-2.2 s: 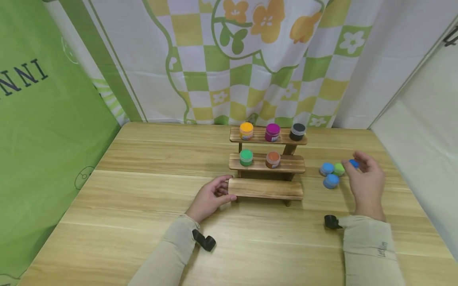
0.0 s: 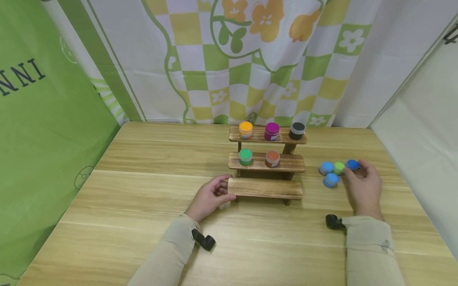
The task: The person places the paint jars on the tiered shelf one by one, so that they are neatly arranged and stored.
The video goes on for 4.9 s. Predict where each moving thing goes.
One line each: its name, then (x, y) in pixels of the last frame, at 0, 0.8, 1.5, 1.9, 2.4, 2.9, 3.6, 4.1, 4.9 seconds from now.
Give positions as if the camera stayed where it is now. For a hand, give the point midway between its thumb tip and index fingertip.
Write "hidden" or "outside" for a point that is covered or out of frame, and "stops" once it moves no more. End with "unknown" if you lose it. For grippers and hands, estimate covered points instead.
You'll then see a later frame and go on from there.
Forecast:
dark blue paint jar: (351, 165) (351, 166) (351, 167) (354, 166) (354, 162) (344, 159) (332, 158) (322, 158) (314, 159)
right hand: (355, 163) (354, 165) (354, 165) (356, 164) (355, 160) (348, 156) (335, 155) (325, 156) (317, 157)

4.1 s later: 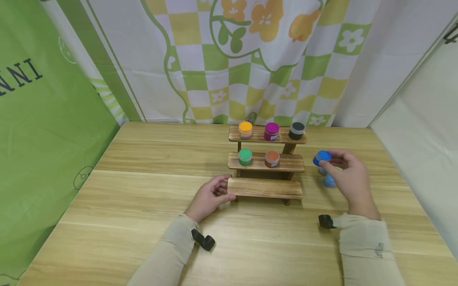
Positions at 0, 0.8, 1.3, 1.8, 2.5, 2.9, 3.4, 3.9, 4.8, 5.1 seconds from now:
dark blue paint jar: (322, 158) (314, 159) (310, 159) (306, 159) (298, 159) stops
right hand: (325, 156) (317, 157) (314, 156) (309, 157) (301, 156) (300, 156) (302, 156) (308, 157) (330, 164) (331, 168)

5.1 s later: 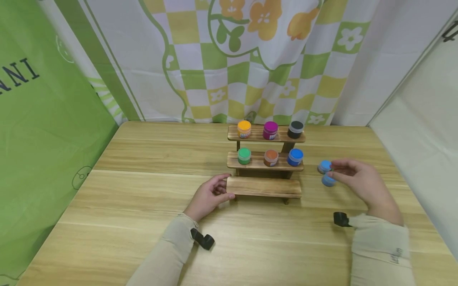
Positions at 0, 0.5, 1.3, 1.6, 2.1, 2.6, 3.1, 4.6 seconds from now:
light blue paint jar: (328, 180) (328, 180) (329, 179) (329, 179) (329, 179) (330, 177) (326, 172) (294, 171)
right hand: (330, 167) (333, 170) (334, 174) (331, 176) (331, 177) (332, 174) (327, 169) (296, 170)

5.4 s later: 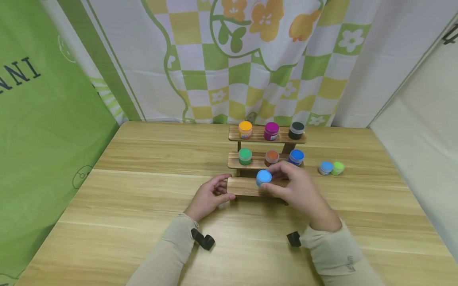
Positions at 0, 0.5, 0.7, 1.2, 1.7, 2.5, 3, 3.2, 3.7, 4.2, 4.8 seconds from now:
light blue paint jar: (264, 179) (253, 180) (250, 181) (245, 185) stops
right hand: (267, 180) (256, 181) (252, 182) (247, 184) (247, 184) (248, 185) (253, 186) (258, 187) (272, 186) (285, 187) (298, 181)

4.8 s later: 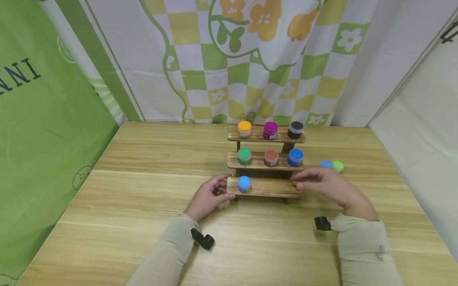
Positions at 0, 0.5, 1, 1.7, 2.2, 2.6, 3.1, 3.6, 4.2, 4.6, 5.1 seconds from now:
lime green paint jar: (337, 167) (337, 167) (337, 167) (337, 167) (337, 167) (337, 166) (338, 166) (340, 170) (337, 171) (323, 171) (309, 177)
right hand: (298, 180) (313, 166) (327, 156) (336, 157) (339, 161) (339, 163) (340, 164) (343, 168) (338, 168) (324, 169) (312, 175)

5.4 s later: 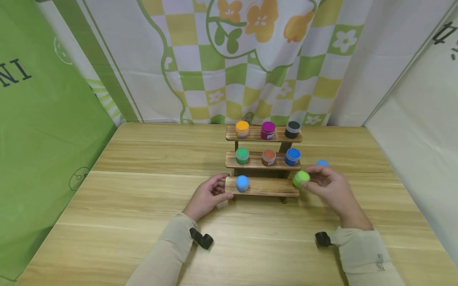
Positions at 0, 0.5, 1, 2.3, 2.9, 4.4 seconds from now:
lime green paint jar: (301, 180) (295, 182) (286, 183) (268, 181) stops
right hand: (305, 177) (299, 180) (290, 182) (272, 180) (270, 182) (290, 180)

